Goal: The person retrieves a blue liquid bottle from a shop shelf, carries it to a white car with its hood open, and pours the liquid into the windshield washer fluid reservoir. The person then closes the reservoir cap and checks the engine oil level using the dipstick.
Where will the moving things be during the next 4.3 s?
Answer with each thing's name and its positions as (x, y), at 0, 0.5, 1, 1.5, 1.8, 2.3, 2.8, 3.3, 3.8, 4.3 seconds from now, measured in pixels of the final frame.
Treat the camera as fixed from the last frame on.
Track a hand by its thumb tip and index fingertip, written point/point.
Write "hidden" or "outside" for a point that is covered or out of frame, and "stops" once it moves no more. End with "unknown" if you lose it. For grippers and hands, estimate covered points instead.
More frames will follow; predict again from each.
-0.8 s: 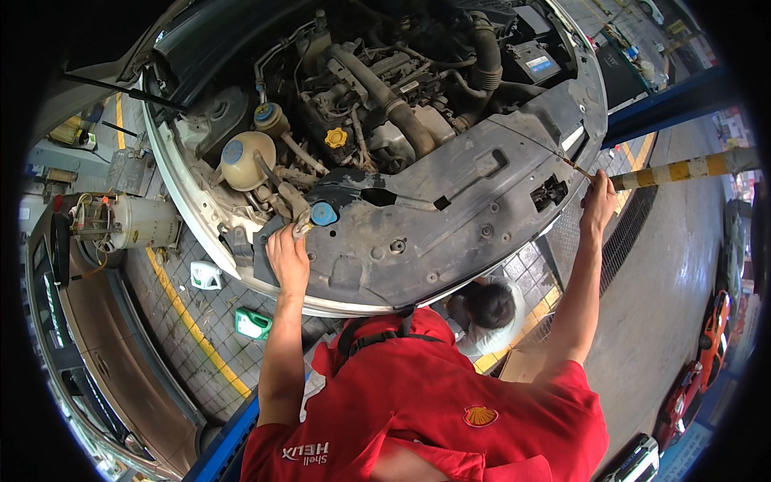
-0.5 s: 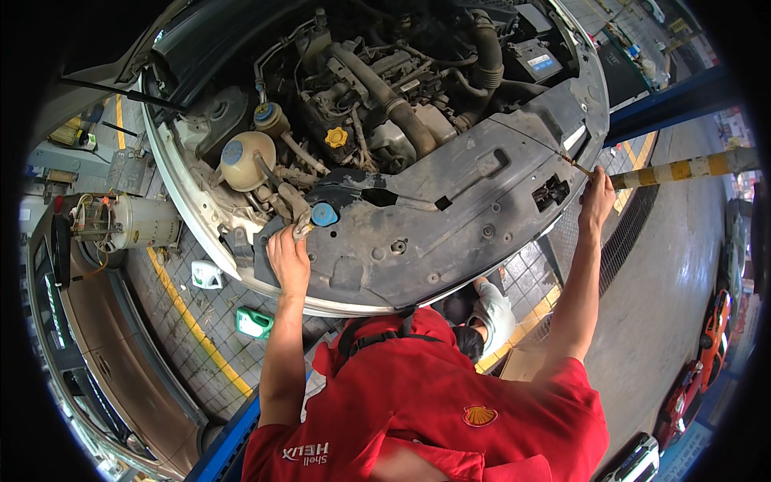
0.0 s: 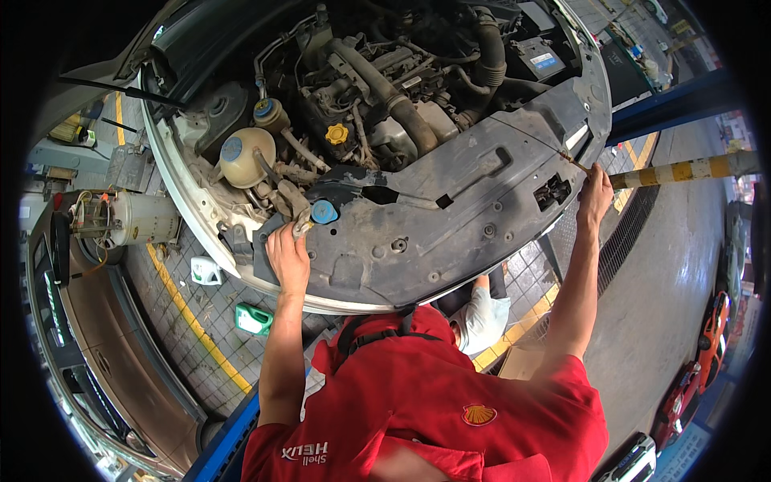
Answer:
oil dipstick with yellow handle: (545, 145) (549, 87) (427, 67) (430, 85) (427, 94) (424, 95) (426, 94) (445, 50) (502, 34) (594, 87)
dirty rag with yellow loop: (296, 207) (298, 205) (301, 211) (299, 221) (295, 228) (294, 232) (297, 221) (302, 210) (275, 255) (225, 324)
left hand: (302, 234)/(294, 223) (303, 235)/(295, 221) (307, 240)/(298, 225) (304, 249)/(298, 234) (303, 250)/(294, 238) (302, 254)/(293, 241) (305, 246)/(297, 233) (307, 239)/(298, 224) (253, 263)/(255, 247) (208, 336)/(206, 317)
right hand: (599, 164)/(587, 176) (593, 59)/(580, 79) (426, 29)/(433, 47) (422, 72)/(426, 86) (423, 80)/(428, 93) (421, 82)/(425, 95) (423, 79)/(425, 91) (454, 14)/(458, 32) outside/(534, 15) unknown

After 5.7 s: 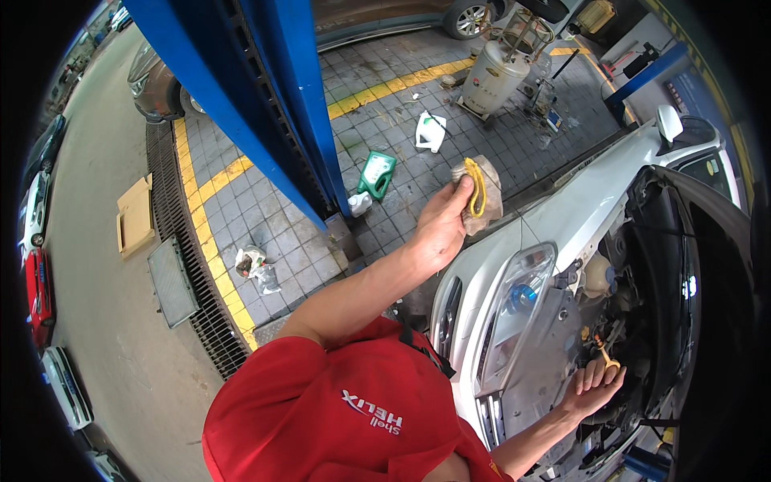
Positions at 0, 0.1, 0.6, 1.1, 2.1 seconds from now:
oil dipstick with yellow handle: (578, 306) (572, 304) (558, 282) (558, 286) (561, 296)
dirty rag with yellow loop: (479, 194) (488, 195) (524, 225) (531, 234) (548, 258)
left hand: (467, 178)/(481, 175) (482, 183)/(494, 179) (528, 223)/(531, 209) (533, 234)/(538, 218) (550, 275)/(556, 254)
right hand: (625, 369)/(606, 381) (621, 369)/(604, 382) (610, 378)/(598, 391) (614, 385)/(604, 387) (607, 394)/(604, 385)

